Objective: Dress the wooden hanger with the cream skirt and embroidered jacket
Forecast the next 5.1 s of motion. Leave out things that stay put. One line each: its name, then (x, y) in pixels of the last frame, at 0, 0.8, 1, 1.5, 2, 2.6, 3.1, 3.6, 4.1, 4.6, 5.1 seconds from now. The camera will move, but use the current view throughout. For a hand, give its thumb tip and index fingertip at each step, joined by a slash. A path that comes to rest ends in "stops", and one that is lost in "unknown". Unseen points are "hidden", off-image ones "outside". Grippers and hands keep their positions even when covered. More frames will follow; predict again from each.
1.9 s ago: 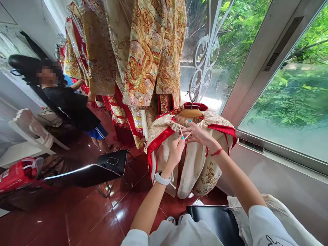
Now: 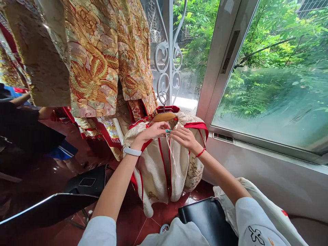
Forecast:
cream skirt with red trim: (167, 163) (163, 159) (164, 159) (165, 159) (166, 158) (164, 161) (164, 158) (165, 156) (165, 155) (164, 157) (164, 159)
left hand: (168, 133)/(170, 131) (86, 167)/(80, 182) (97, 165)/(91, 178) (159, 135)/(158, 133) (162, 135)/(156, 145) (150, 132)/(147, 138) (158, 131)/(161, 123) (162, 129)/(168, 124) (157, 128)/(160, 130) (159, 130)/(158, 132) (156, 136)/(154, 138)
right hand: (172, 137)/(169, 141) (186, 131)/(182, 133) (187, 129)/(181, 130) (175, 132)/(172, 132) (173, 135)/(176, 140) (180, 128)/(177, 129) (169, 119)/(167, 123) (160, 128)/(161, 130) (176, 122)/(172, 125) (178, 121)/(178, 127) (180, 123)/(184, 128)

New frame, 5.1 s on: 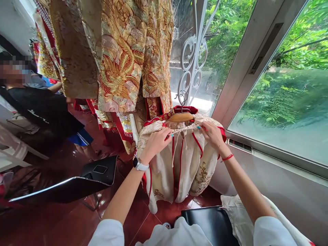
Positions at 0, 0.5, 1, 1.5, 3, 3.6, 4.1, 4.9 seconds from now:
cream skirt with red trim: (178, 161) (178, 162) (179, 162) (178, 160) (171, 160) (171, 160) (173, 157) (175, 159)
left hand: (172, 137)/(170, 138) (169, 141)/(169, 140) (156, 138)/(156, 130) unknown
right hand: (199, 126)/(202, 131) (206, 128)/(209, 131) (216, 126)/(217, 122) (219, 127)/(216, 128) (213, 139)/(216, 135) (205, 131)/(207, 132) (208, 134)/(210, 133) (225, 170)/(221, 168)

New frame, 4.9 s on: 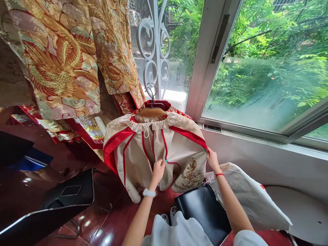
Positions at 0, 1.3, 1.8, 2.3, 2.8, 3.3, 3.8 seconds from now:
cream skirt with red trim: (155, 156) (156, 150) (150, 161) stops
cream embroidered jacket: (246, 195) hidden (200, 211) (160, 223) (156, 232) (143, 228) (116, 219)
left hand: (166, 159)/(167, 163) (174, 179)/(179, 178) (193, 192)/(197, 187) (153, 222)/(157, 208) (132, 195)/(145, 188) (106, 171)/(114, 156) (82, 183)/(82, 177)

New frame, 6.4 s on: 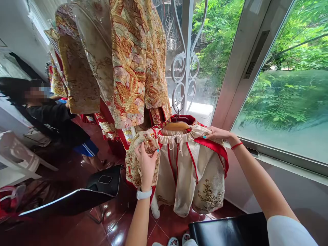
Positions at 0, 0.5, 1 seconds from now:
cream embroidered jacket: (139, 159) (141, 161) (154, 166)
left hand: (153, 149)/(142, 140) (156, 158)/(156, 142) (145, 145)/(139, 139)

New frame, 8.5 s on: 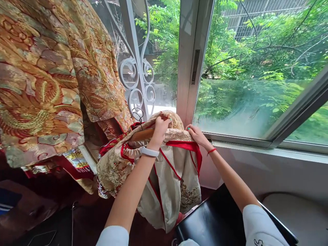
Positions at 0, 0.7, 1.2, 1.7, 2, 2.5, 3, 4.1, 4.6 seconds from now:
cream embroidered jacket: (143, 133) (151, 132) (158, 133) (158, 132) (158, 132) (162, 133) (164, 136) (165, 150) (162, 149)
left hand: (170, 121)/(167, 119) (186, 121)/(182, 122) (190, 145)/(187, 140) (185, 139)/(182, 140) (188, 142)/(185, 140) (196, 169)/(201, 163) (200, 154)/(199, 150) (178, 163)/(186, 163) (178, 165)/(179, 163)
right hand: (187, 130)/(186, 132) (180, 137)/(183, 132) (213, 136)/(209, 127) (211, 146)/(206, 143) (219, 150)/(211, 145) (217, 158)/(210, 154) (220, 152)/(213, 148) (189, 192)/(183, 186) (185, 167)/(184, 153)

